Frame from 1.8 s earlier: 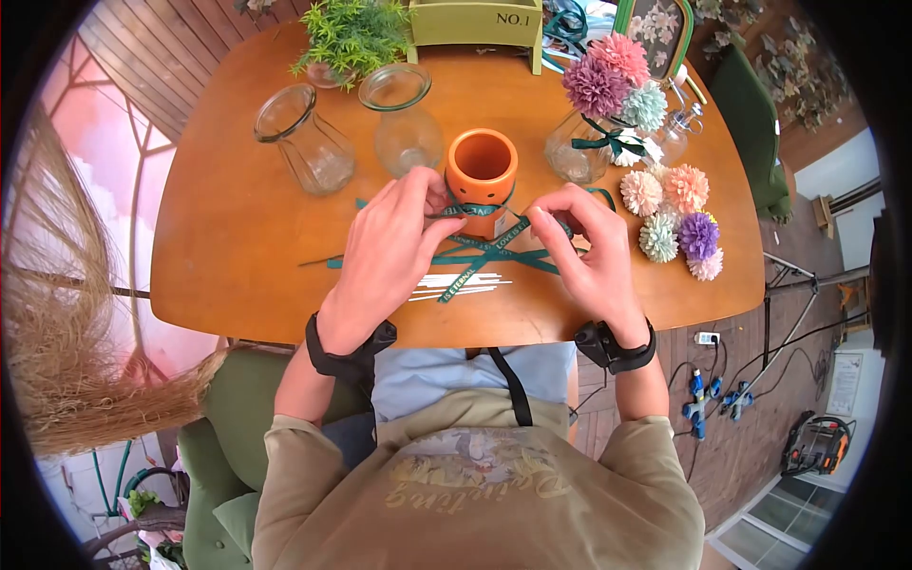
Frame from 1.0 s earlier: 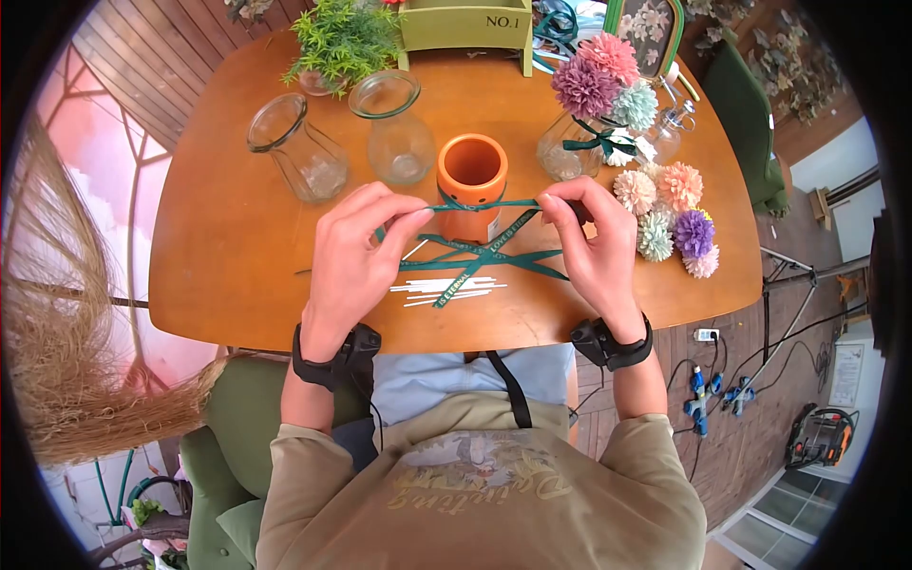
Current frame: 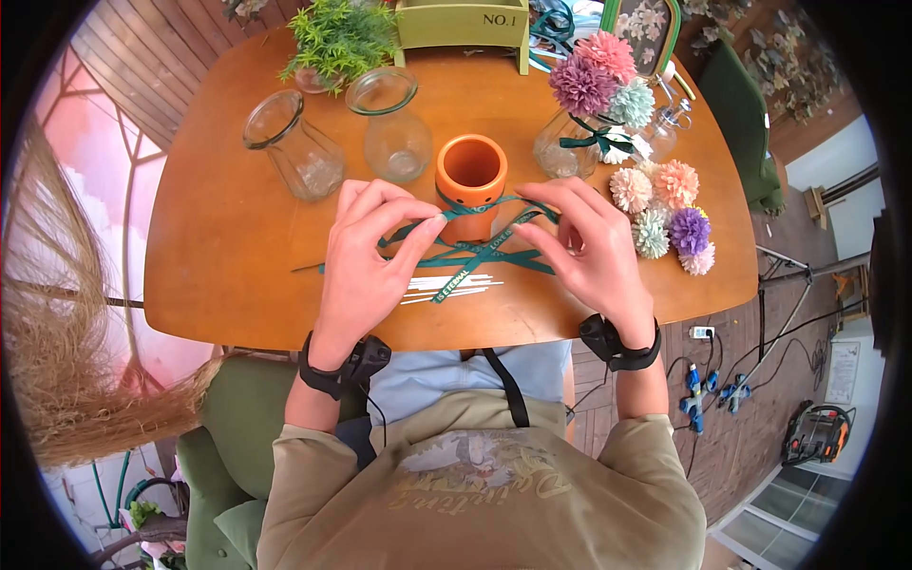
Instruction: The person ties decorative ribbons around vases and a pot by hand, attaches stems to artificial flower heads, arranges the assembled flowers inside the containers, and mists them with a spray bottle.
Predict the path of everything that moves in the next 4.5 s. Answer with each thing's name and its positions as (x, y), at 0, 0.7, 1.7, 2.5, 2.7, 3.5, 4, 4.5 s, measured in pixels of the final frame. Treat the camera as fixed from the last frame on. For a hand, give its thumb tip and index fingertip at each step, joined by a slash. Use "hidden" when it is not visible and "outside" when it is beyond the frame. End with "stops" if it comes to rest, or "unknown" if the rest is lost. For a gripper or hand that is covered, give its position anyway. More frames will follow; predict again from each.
green printed ribbon: (469, 209) (465, 212) (467, 218) (463, 219) (464, 219) (460, 226) (465, 218) (467, 217)
left hand: (437, 225)/(431, 216) (441, 226)/(447, 231) (450, 232)/(449, 236) (456, 233)/(456, 242) (454, 237)/(456, 239) (438, 239)/(436, 226) (433, 232)/(428, 224) (434, 235)/(418, 229)
right hand: (531, 222)/(532, 205) (513, 222)/(517, 223) (487, 261)/(477, 246) (498, 239)/(499, 224) (493, 240)/(493, 226) (495, 243)/(487, 227) (535, 213)/(533, 212) (529, 213)/(531, 215)

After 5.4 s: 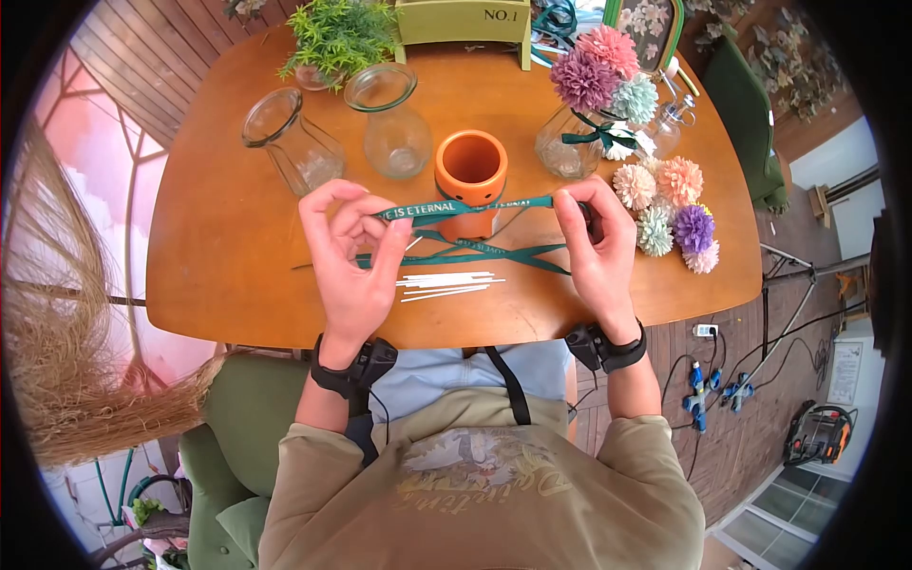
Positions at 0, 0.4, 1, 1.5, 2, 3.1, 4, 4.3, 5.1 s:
green printed ribbon: (465, 208) (468, 211) (470, 211) (469, 214) (471, 215) (478, 217) stops
left hand: (407, 223)/(364, 189) (423, 253)/(392, 193) (439, 231)/(404, 188) (427, 230)/(383, 203) (427, 239)/(398, 199) (472, 272)/(479, 262) (477, 249)/(492, 253) (467, 245)/(491, 241) (482, 230)/(480, 236)
right hand: (556, 196)/(558, 205) (552, 204)/(552, 209) (541, 192)/(544, 202) (541, 187)/(545, 198) (538, 203)/(542, 208) (491, 240)/(498, 226) (516, 262)/(492, 240) (517, 264)/(502, 244) (503, 231)/(509, 218)

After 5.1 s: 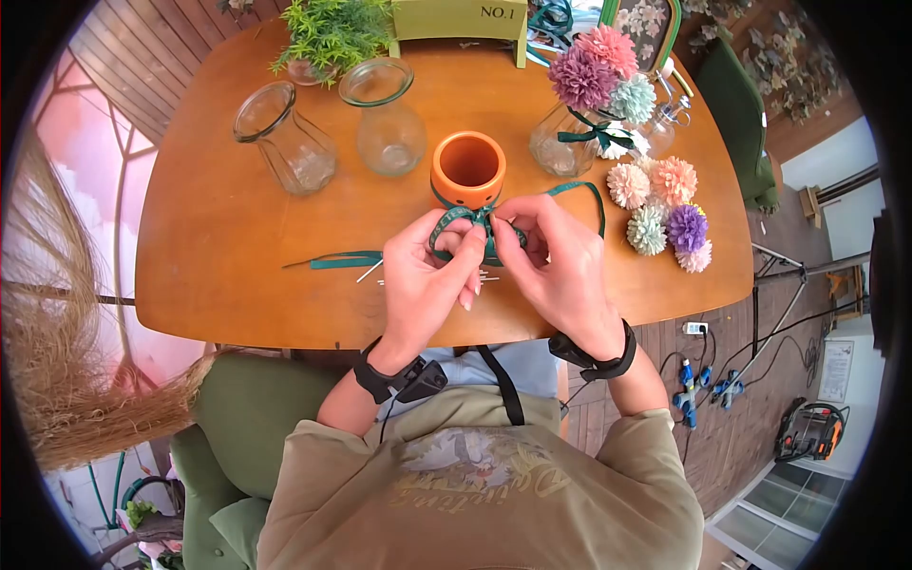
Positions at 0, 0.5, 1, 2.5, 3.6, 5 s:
pale green flower head: (647, 229) (647, 229) (647, 229) (647, 229) (585, 214) (506, 311)
white stem stick: hidden hidden hidden (449, 296) (449, 296) (446, 317)
left hand: (478, 228)/(476, 234) (472, 249)/(470, 230) (462, 238)/(453, 231) (374, 252)/(369, 232) (425, 305)/(423, 299) (431, 270)/(431, 260)
right hand: (500, 229)/(506, 216) (492, 243)/(492, 232) (490, 239)/(479, 227) (642, 224)/(656, 210) (577, 229)/(590, 189) (479, 345)/(493, 306)

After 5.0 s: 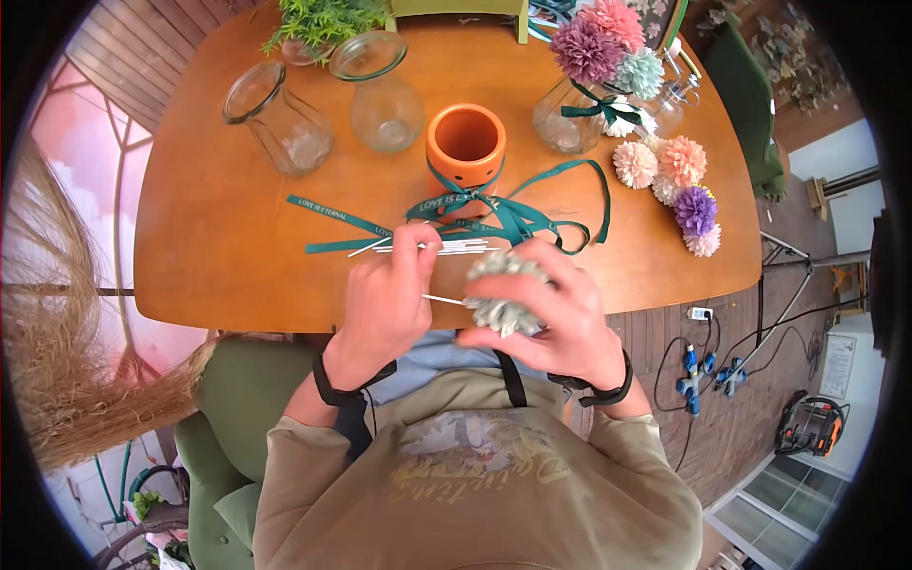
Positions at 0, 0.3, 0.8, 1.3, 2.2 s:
pale green flower head: (506, 294) (518, 270) (579, 216) (540, 215) (524, 225)
white stem stick: (443, 299) (456, 287) (485, 273) (495, 247) hidden
left hand: (428, 250)/(428, 239) (471, 290)/(473, 264) (468, 271)/(489, 231) (479, 262)/(495, 231) (484, 259)/(491, 244)
right hand: (477, 329)/(492, 288) (486, 284)/(492, 265) (573, 227)/(561, 175) (537, 236)/(542, 194) (524, 250)/(540, 202)

